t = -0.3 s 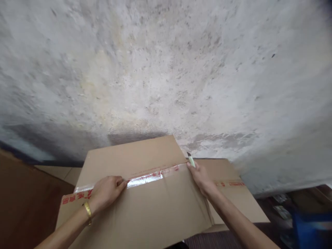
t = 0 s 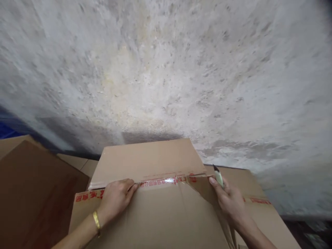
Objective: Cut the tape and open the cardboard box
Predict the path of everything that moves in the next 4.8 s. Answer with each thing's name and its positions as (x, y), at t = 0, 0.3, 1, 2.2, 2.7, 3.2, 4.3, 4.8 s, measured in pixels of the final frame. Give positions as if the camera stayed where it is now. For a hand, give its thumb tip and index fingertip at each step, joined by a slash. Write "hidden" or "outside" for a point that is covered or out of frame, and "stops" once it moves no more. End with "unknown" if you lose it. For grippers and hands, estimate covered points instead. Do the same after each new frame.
cardboard box with red-printed tape: (150, 192) (150, 192) (146, 197) (148, 195) (148, 193) (149, 192) (146, 189) (152, 174)
pale green utility knife: (219, 178) (207, 180) (182, 184) (178, 181) (175, 176) (177, 183) (179, 174) (175, 169)
left hand: (135, 186)/(130, 196) (137, 183)/(132, 191) (130, 194)/(127, 204) (137, 193)/(131, 196) (141, 190)/(138, 197) (135, 202)/(139, 205) (177, 186)/(175, 181) unknown

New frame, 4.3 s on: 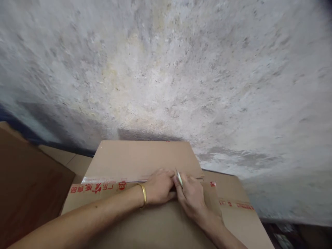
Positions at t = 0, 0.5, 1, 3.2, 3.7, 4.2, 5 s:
cardboard box with red-printed tape: (143, 192) (151, 178) (161, 170) (150, 185) (154, 182) (158, 183) (173, 189)
pale green utility knife: (179, 179) (175, 173) (172, 171) hidden (211, 155) (209, 142) (236, 194)
right hand: (177, 177)/(177, 182) (174, 174)/(177, 174) (174, 176)/(176, 173) unknown

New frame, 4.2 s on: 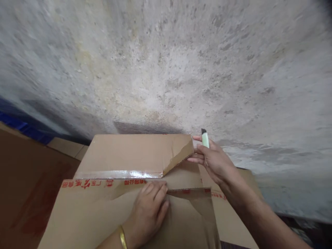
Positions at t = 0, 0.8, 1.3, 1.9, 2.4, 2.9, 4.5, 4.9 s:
cardboard box with red-printed tape: (139, 189) (159, 193) (138, 191) (111, 196) (116, 195) (115, 198) (130, 190) (133, 187)
pale green utility knife: (205, 140) (235, 204) hidden hidden hidden hidden hidden hidden
left hand: (165, 200)/(169, 188) (174, 202)/(175, 187) (76, 177)/(77, 185) (78, 171)/(69, 178) (81, 161)/(76, 163) (75, 187)/(91, 180) (122, 165)/(122, 158) (124, 163)/(126, 155)

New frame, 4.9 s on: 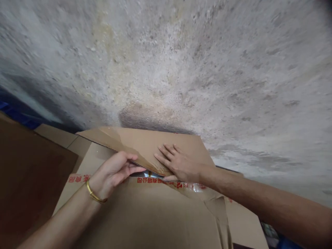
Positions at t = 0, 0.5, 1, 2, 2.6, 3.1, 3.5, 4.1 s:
cardboard box with red-printed tape: (148, 187) (156, 181) (153, 196) (145, 198) (143, 198) (127, 220) outside outside
left hand: (139, 160)/(142, 152) (143, 103)/(145, 95) (159, 175)/(163, 168) (170, 202)/(160, 195) (159, 210)/(144, 206) outside outside unknown
right hand: (163, 182)/(156, 156) (193, 114)/(177, 112) (171, 198)/(174, 190) (174, 168)/(172, 162) (172, 220)/(175, 213) outside unknown

